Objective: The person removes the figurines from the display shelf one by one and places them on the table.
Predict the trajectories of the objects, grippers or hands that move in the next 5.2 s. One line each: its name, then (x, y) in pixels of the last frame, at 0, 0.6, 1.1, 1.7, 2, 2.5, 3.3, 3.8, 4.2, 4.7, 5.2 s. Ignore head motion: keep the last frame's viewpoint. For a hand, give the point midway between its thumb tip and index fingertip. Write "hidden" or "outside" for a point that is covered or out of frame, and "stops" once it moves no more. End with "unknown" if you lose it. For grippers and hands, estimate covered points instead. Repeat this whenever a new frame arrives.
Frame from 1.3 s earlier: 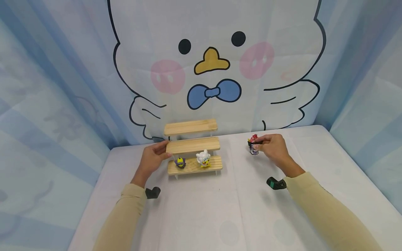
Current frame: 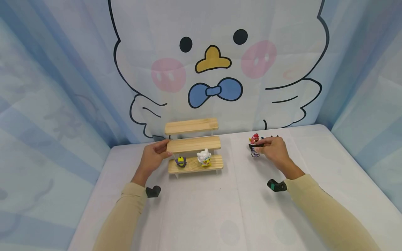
right hand: (257, 146) (257, 148) (256, 149) (256, 149) (257, 150) (257, 151) (257, 152) (259, 148) (248, 144) (219, 154) (205, 156)

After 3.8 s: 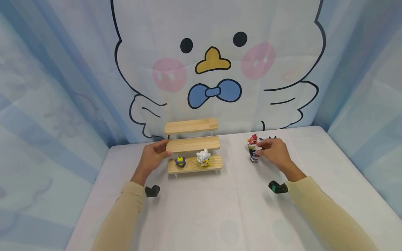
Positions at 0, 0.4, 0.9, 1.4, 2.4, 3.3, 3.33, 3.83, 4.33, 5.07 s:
white and yellow figurine: (203, 158) (203, 158) (203, 158) (202, 157) (214, 157) (237, 155) (238, 154) (248, 155) (257, 156) (269, 159)
right hand: (258, 148) (247, 145) (218, 154) (204, 156) (215, 157) (238, 153) (239, 153) (249, 154) (260, 155) (271, 159)

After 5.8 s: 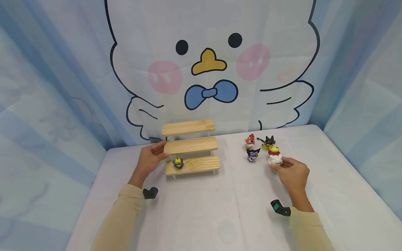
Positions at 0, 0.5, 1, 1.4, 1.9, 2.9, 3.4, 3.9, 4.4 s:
right hand: (277, 160) (279, 163) (279, 165) (280, 166) (280, 166) (278, 157) (241, 159) (215, 162) (195, 164)

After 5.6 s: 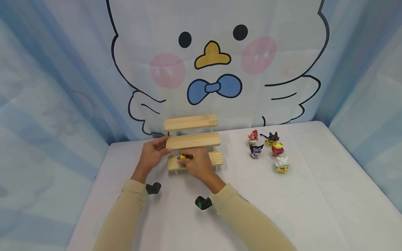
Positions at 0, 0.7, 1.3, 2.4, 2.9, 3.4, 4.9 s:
small purple and yellow figurine: (182, 159) (199, 160) (214, 161) (242, 161) (250, 160) (254, 161) hidden
right hand: (181, 157) (199, 158) (214, 159) (243, 157) (250, 156) (254, 157) unknown

